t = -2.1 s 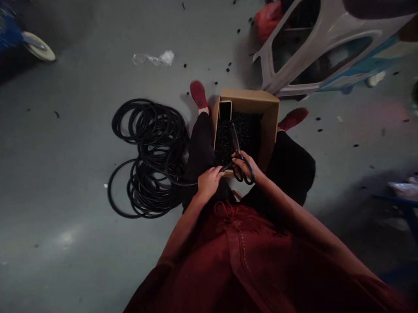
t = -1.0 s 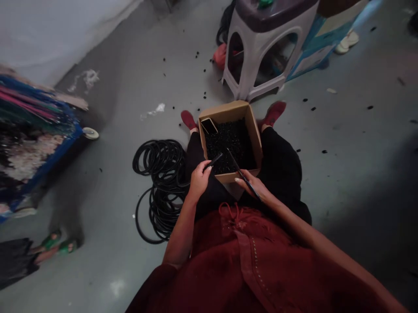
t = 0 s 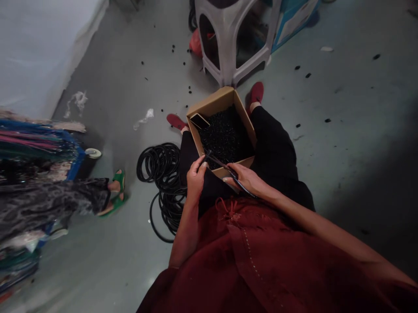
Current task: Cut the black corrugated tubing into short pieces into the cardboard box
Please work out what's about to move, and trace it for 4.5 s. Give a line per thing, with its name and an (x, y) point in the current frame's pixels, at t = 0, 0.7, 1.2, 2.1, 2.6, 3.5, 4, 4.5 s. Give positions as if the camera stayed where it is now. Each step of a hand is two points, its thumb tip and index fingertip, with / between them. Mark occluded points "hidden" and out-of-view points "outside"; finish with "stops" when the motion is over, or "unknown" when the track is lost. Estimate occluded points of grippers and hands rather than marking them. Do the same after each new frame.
left hand: (204, 163)/(204, 156) (208, 164)/(209, 158) (210, 166)/(212, 160) (213, 166)/(214, 161) (214, 166)/(215, 164) (219, 169)/(220, 166) (215, 168)/(216, 165) (215, 166)/(217, 165)
right hand: (224, 179)/(224, 169) (222, 179)/(223, 168) (222, 179)/(223, 167) (225, 176)/(227, 171) (226, 177)/(227, 170) (233, 179)/(235, 176) (229, 179)/(232, 173) (228, 176)/(228, 169)

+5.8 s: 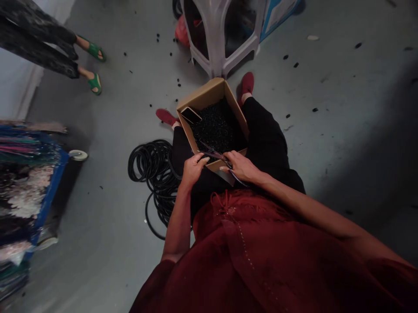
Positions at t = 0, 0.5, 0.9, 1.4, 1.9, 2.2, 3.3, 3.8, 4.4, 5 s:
large black-handled scissors: (223, 159) (224, 159) (225, 161) (230, 154) (231, 148) (228, 146) (229, 169) stops
left hand: (207, 158)/(209, 155) (208, 158)/(208, 165) (208, 158)/(209, 159) (210, 163)/(211, 156) (215, 168)/(218, 164) (217, 169)/(219, 163) (208, 164)/(208, 157) (208, 165)/(208, 157) (211, 166)/(212, 158) (211, 164)/(216, 169)
right hand: (220, 168)/(222, 159) (223, 167)/(225, 160) (223, 169)/(225, 165) (222, 159)/(225, 160) (222, 158)/(224, 150) (222, 158)/(222, 148) (227, 180)/(226, 172) (226, 177)/(226, 169) (224, 175)/(224, 167) (227, 175)/(229, 172)

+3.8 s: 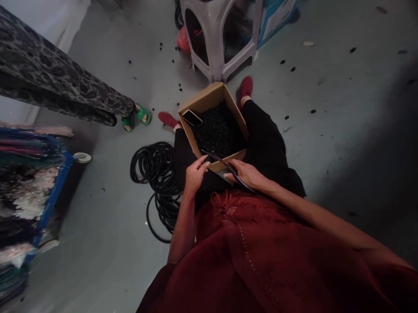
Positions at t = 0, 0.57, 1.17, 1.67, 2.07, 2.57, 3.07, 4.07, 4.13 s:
large black-handled scissors: (228, 166) (227, 165) (227, 166) (227, 166) (228, 166) (229, 167) (230, 163) (224, 155) (225, 155)
coiled black corrugated tubing: (161, 184) (161, 184) (161, 184) (161, 183) (161, 183) (160, 183) (160, 184) (153, 194) (152, 194)
left hand: (208, 163)/(208, 156) (211, 164)/(211, 157) (210, 162)/(215, 167) (211, 164)/(212, 161) (213, 165)/(213, 161) (213, 166)/(214, 164) (208, 165)/(209, 160) (224, 174)/(215, 155) (222, 175)/(216, 157)
right hand: (225, 175)/(225, 167) (223, 173)/(223, 166) (226, 173)/(228, 170) (224, 175)/(227, 170) (226, 174)/(229, 170) (229, 175)/(232, 173) (228, 169)/(230, 168) (216, 169)/(219, 160) (217, 167)/(221, 158)

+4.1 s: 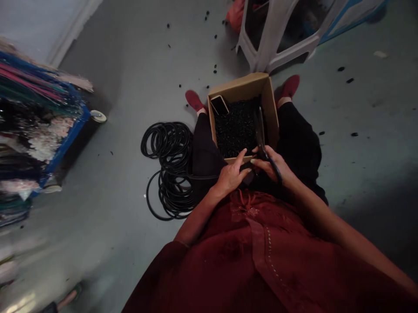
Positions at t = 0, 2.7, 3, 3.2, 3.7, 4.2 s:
large black-handled scissors: (263, 150) (252, 167) (264, 159) (261, 163) (268, 159) (264, 172)
coiled black corrugated tubing: (172, 169) (163, 182) (160, 184) (164, 182) (168, 180) (179, 177)
left hand: (250, 171)/(247, 151) (147, 220)/(145, 218) unknown
right hand: (251, 161)/(255, 153) (241, 178)/(246, 169) (248, 171)/(254, 161) (246, 175)/(251, 165) (250, 166)/(256, 158) (260, 182)/(260, 168)

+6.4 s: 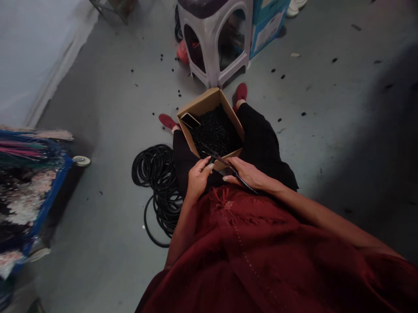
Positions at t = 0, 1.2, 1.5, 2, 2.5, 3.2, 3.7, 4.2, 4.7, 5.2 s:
left hand: (213, 164)/(213, 158) (212, 163)/(216, 168) (211, 164)/(214, 165) (211, 164)/(211, 160) (212, 166)/(210, 162) (210, 162)/(214, 164) (207, 163)/(207, 155) (201, 161)/(201, 155) (204, 161)/(204, 155) (205, 162)/(205, 155)
right hand: (224, 178)/(222, 165) (228, 172)/(226, 167) (226, 172)/(226, 165) (226, 174)/(227, 164) (228, 172)/(231, 167) (229, 169)/(230, 166) (226, 165)/(226, 161) (224, 173)/(223, 165) (220, 173)/(220, 165) (219, 175)/(218, 164)

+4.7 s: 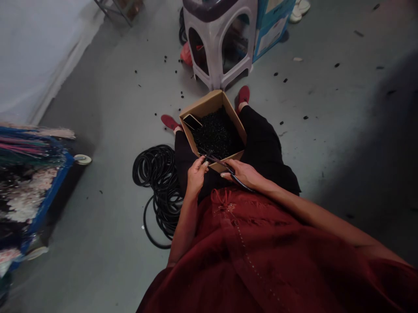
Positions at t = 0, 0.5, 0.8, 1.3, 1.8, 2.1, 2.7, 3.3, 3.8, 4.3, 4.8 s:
left hand: (206, 162)/(207, 156) (208, 163)/(207, 156) (209, 164)/(210, 158) (210, 164)/(211, 160) (212, 162)/(211, 156) (209, 164)/(214, 166) (210, 167)/(211, 163) (212, 168)/(213, 165) (207, 164)/(211, 163) (204, 164)/(204, 158) (202, 161)/(206, 159)
right hand: (222, 175)/(222, 167) (222, 176)/(221, 165) (222, 175)/(222, 164) (220, 175)/(221, 164) (223, 172)/(225, 166) (224, 172)/(227, 167) (224, 172)/(225, 166) (227, 172)/(230, 169) (228, 168)/(230, 166) (225, 171)/(225, 167) (219, 173)/(219, 165)

